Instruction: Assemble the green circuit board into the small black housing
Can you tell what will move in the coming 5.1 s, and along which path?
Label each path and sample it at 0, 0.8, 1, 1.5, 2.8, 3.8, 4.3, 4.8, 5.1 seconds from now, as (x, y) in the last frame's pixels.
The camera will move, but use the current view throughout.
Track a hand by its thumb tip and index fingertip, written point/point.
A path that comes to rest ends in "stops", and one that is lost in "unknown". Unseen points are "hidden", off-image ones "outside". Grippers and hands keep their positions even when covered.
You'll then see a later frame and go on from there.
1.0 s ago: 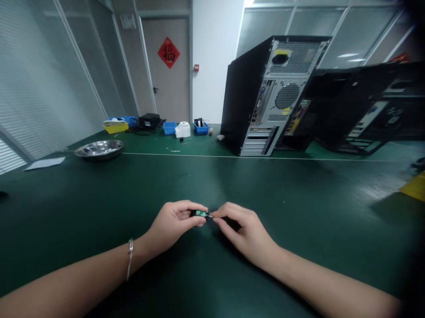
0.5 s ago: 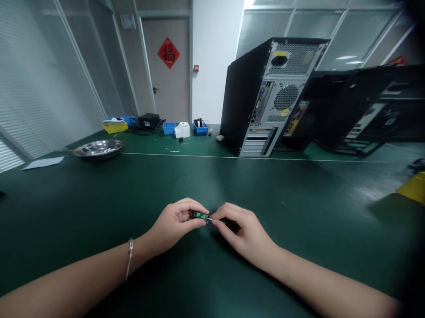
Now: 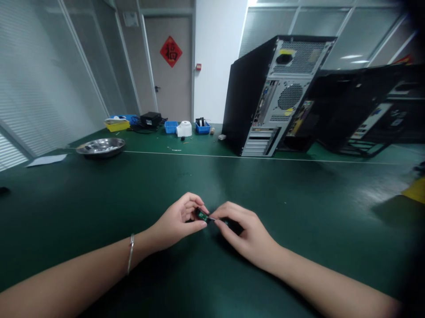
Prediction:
left hand: (208, 225)/(203, 208) (208, 223)/(217, 208) (207, 222)/(215, 207) (206, 219)/(207, 212) (207, 220)/(206, 213) (207, 220)/(208, 213) (206, 219)/(210, 208) (208, 223)/(213, 214) (203, 211)/(211, 214)

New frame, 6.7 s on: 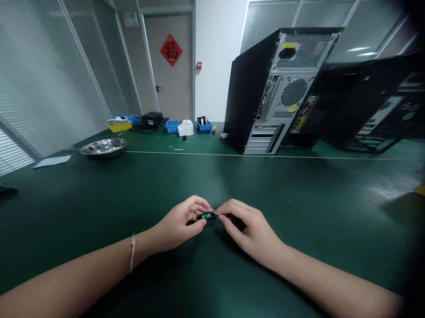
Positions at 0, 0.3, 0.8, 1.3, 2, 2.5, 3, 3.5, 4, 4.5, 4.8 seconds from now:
small black housing: (207, 216) (209, 218) (206, 216) (206, 224) (205, 225) (207, 224) (205, 223) (206, 225) (206, 221) (208, 214) (211, 218)
green circuit board: (207, 216) (207, 215) (206, 213) (209, 222) (212, 228) (213, 233) (213, 233) (213, 233) (214, 231) (216, 217) (214, 218)
small black-handled screwdriver: (224, 216) (223, 219) (224, 217) (226, 217) (226, 215) (226, 219) (223, 225) (227, 224) (225, 228) (231, 219) (231, 222)
left hand: (209, 222)/(212, 211) (208, 214)/(210, 206) (206, 212)/(207, 208) (208, 217)/(212, 215) (210, 238)/(210, 231) (208, 236)/(214, 219) (207, 234)/(214, 219) (207, 234)/(213, 219) (209, 234)/(215, 215) (213, 228)/(213, 209) (218, 236)/(216, 211)
right hand: (222, 217)/(215, 218) (222, 220)/(213, 219) (223, 218)/(217, 220) (223, 217)/(217, 219) (224, 214)/(219, 217) (225, 225)/(218, 223) (219, 230)/(215, 234) (218, 227)/(223, 226) (214, 235)/(223, 230) (220, 222)/(220, 217) (219, 224)/(219, 218)

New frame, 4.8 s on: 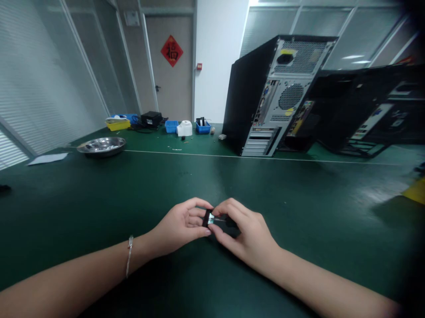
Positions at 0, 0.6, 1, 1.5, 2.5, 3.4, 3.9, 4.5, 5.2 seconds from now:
small black housing: (207, 218) (206, 216) (202, 210) (202, 214) (201, 218) stops
green circuit board: (211, 218) (206, 214) (201, 209) (202, 213) (203, 217) (204, 220) (203, 221) (203, 218) (202, 217)
small black-handled screwdriver: (226, 222) (225, 224) (222, 216) (220, 215) (220, 218) (223, 221) (223, 222) (223, 219) (218, 219)
left hand: (214, 235)/(213, 212) (210, 218)/(211, 209) (203, 209)/(208, 203) (207, 220)/(212, 210) (208, 224)/(211, 217) (209, 228)/(211, 220) (208, 231)/(211, 220) (209, 228)/(211, 219) (208, 226)/(210, 217)
right hand: (215, 224)/(215, 218) (212, 224)/(208, 212) (218, 216)/(214, 213) (218, 214)/(214, 217) (217, 218)/(212, 221) (217, 220)/(214, 225) (216, 221)/(213, 226) (215, 219)/(212, 223) (215, 216)/(210, 221)

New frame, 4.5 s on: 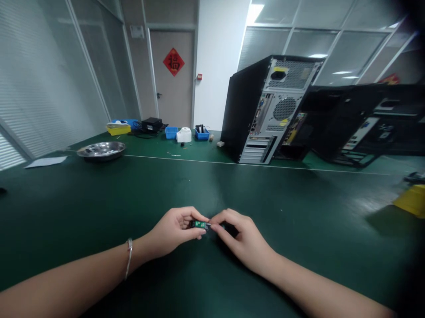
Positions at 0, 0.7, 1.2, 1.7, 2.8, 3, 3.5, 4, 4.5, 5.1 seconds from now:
small black housing: (200, 225) (199, 224) (199, 225) (199, 224) (199, 225) (199, 224) (199, 225) (200, 217) (205, 223) (205, 221)
green circuit board: (201, 224) (200, 223) (200, 224) (199, 224) (200, 225) (200, 224) (200, 225) (201, 216) (205, 224) (203, 223)
left hand: (206, 234)/(208, 225) (205, 232)/(207, 223) (205, 234)/(207, 224) (205, 234)/(207, 224) (205, 235)/(207, 223) (205, 235)/(208, 223) (206, 236)/(208, 224) (205, 219)/(210, 214) (206, 225)/(210, 216) (205, 223)/(210, 216)

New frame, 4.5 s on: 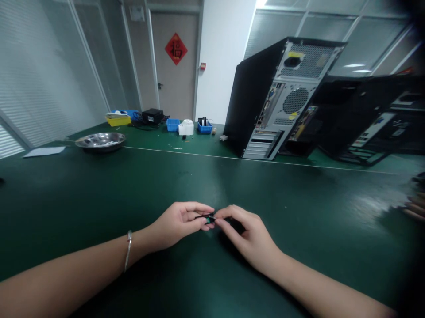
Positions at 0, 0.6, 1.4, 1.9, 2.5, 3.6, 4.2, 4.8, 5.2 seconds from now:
small black housing: (208, 219) (208, 217) (203, 211) (205, 212) (204, 214) stops
green circuit board: (208, 220) (206, 219) (203, 211) (205, 212) (205, 214) stops
left hand: (209, 221)/(214, 212) (208, 219)/(214, 211) (207, 217)/(206, 208) (208, 220)/(206, 209) (208, 222)/(209, 213) stops

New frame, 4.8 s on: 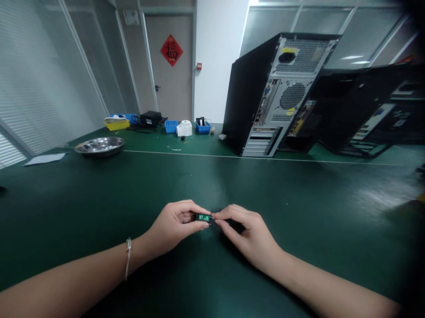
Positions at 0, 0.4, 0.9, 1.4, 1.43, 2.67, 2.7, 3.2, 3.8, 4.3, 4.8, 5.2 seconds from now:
small black housing: (203, 217) (203, 217) (203, 217) (203, 217) (203, 217) (203, 216) (203, 216) (204, 218) (205, 216) (212, 215) (208, 214) (207, 218)
left hand: (209, 226)/(211, 217) (209, 227)/(212, 215) (209, 228)/(212, 216) (209, 227)/(212, 215) (209, 227)/(212, 215) (209, 225)/(211, 214) (209, 225)/(211, 214) (210, 227)/(211, 215) (209, 222)/(213, 213) (209, 214)/(213, 211) (206, 215)/(209, 212) (206, 216)/(209, 213)

